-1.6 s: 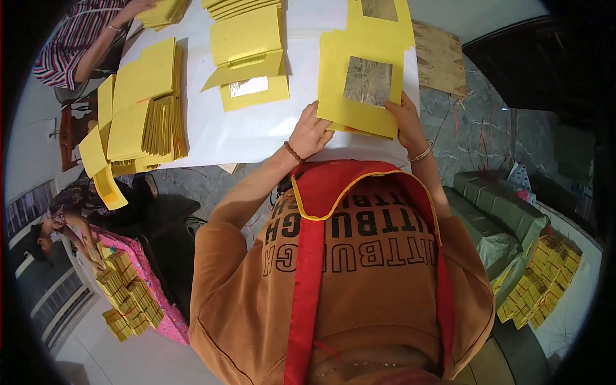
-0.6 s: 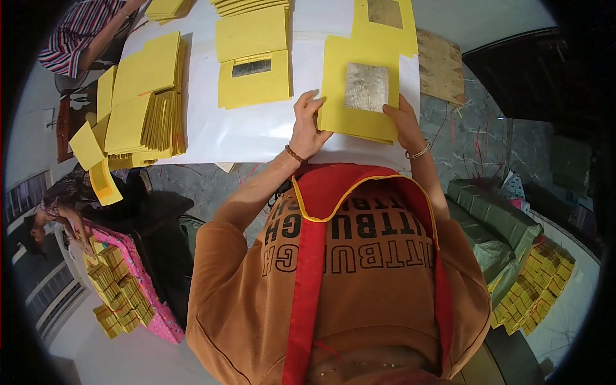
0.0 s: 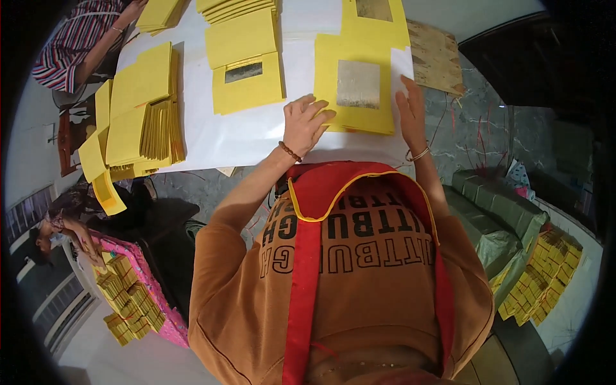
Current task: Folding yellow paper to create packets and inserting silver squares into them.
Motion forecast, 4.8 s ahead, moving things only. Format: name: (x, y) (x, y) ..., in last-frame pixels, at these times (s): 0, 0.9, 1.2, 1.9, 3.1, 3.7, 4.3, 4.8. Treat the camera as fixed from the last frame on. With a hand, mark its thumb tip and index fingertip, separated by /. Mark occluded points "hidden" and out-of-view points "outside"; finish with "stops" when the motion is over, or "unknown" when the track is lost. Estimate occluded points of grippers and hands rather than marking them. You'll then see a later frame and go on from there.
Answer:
bunch of yellow sheets with silver square: (354, 87) (358, 93) (357, 112) (375, 103) (369, 95) (355, 103) (353, 96) (349, 97)
left hand: (323, 124)/(332, 111) (327, 98)/(339, 86) (329, 125)/(342, 113) (339, 73)/(344, 44) (325, 106)/(344, 94) (327, 105)/(324, 102) (329, 88)/(317, 90) (323, 85)/(311, 94)
right hand: (391, 99)/(399, 80) (376, 115)/(375, 104) (378, 130)/(380, 112) (403, 110)/(397, 86) (391, 92)/(387, 84) (385, 125)/(380, 113) (378, 100)/(382, 87) (377, 98)/(377, 88)

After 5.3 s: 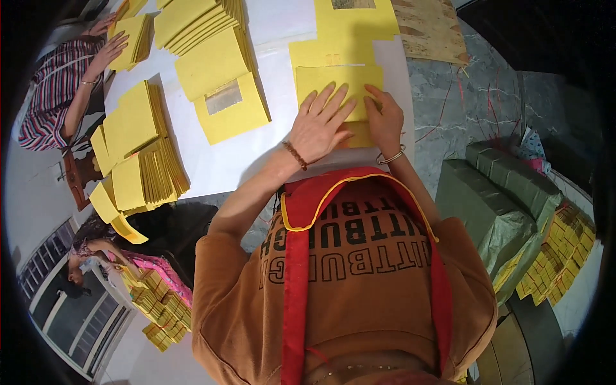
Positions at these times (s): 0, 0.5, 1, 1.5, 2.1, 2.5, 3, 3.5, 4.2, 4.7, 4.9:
bunch of yellow sheets with silver square: (341, 101) (340, 101) (344, 98) (306, 78) (152, 179) (154, 110) (227, 63) hidden hidden hidden hidden
stack of folded yellow packets: (220, 85) (220, 85) (220, 85) (220, 85) (216, 79) (225, 64) (231, 67) (232, 62) (240, 72) (237, 68) (236, 66)
left hand: (345, 128)/(350, 97) (350, 139)/(350, 102) (343, 123)/(359, 103) (286, 121)/(287, 99) (158, 198)/(156, 190) (160, 139)/(149, 125) (219, 82)/(222, 60) (220, 77)/(194, 81) (223, 94)/(207, 78) (214, 88)/(194, 81) (211, 83)/(193, 78)
right hand: (368, 99)/(367, 88) (361, 112)/(367, 91) (367, 106)/(373, 84) (355, 43)/(345, 32) (256, 84)/(239, 86) (244, 59)/(256, 53) (255, 49)/(259, 50) (246, 59)/(253, 37) (253, 80)/(253, 51) (237, 66)/(247, 54) (233, 68)/(241, 58)

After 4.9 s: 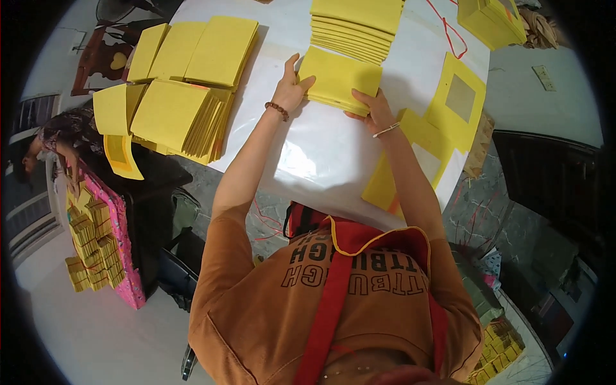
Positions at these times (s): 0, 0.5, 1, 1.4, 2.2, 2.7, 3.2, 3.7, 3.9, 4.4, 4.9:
stack of folded yellow packets: (339, 81) (345, 80) (338, 77) (339, 72) (340, 76) (338, 61) stops
left hand: (314, 79)/(295, 59) (318, 69)/(301, 59) (314, 86)/(306, 60) (310, 72)/(296, 51) (339, 83)/(342, 64) (325, 104)/(345, 79) (325, 96)/(345, 73) (324, 90)/(348, 69) (326, 82)/(350, 61) (329, 76)/(354, 56) (333, 78)/(355, 53)
right hand: (354, 88)/(356, 81) (356, 87)/(358, 78) (351, 94)/(363, 77) (351, 83)/(377, 67) (355, 96)/(366, 73) (344, 105)/(351, 85) (374, 61)/(379, 43) (367, 51)/(360, 25) (369, 45)/(362, 18) (373, 42)/(366, 14) (376, 52)/(407, 38)

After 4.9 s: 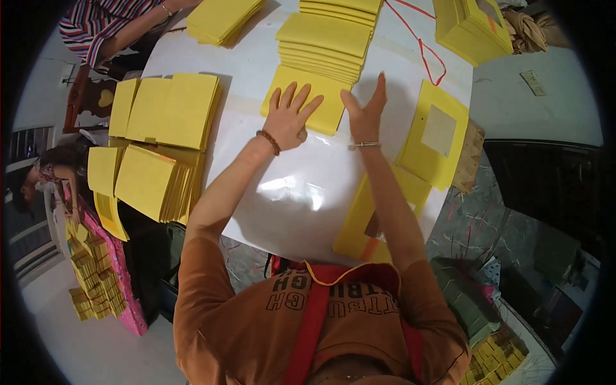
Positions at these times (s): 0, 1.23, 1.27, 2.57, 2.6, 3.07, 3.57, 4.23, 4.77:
left hand: (299, 126)/(319, 97) (334, 182)/(334, 170) (340, 189)/(338, 173) (348, 249)/(358, 238) (348, 249)/(358, 238) (356, 238)/(353, 232) (355, 234)/(353, 228) (356, 230)/(352, 227) (356, 229)/(352, 227)
right hand: (339, 96)/(373, 73) (425, 219)/(432, 208) (422, 219)/(429, 208) (396, 236)/(394, 229) (397, 236)/(394, 229) (403, 233)/(395, 228) (403, 232)/(396, 228) (403, 233)/(397, 226) (391, 242)/(397, 228)

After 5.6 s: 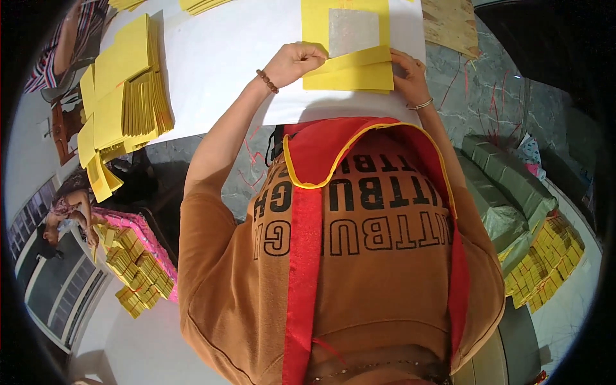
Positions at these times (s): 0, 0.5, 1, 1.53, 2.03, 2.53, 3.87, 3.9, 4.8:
left hand: (322, 61)/(323, 63) (328, 78)/(326, 75) (334, 68)/(330, 66) (329, 64)/(329, 67) (329, 88)/(358, 81) (331, 93)/(348, 73) (330, 79)/(339, 73) (329, 76)/(338, 71) (331, 88)/(342, 73)

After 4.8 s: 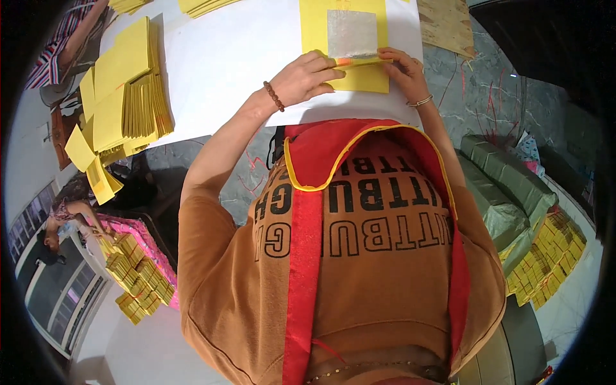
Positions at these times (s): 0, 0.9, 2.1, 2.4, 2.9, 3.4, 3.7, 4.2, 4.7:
left hand: (332, 89)/(342, 74) (318, 89)/(349, 87) (324, 68)/(325, 68) (324, 64)/(326, 67) (320, 62)/(322, 65) (322, 68)/(324, 70) (322, 69)/(323, 71) (321, 68)/(322, 69) (322, 62)/(328, 56)

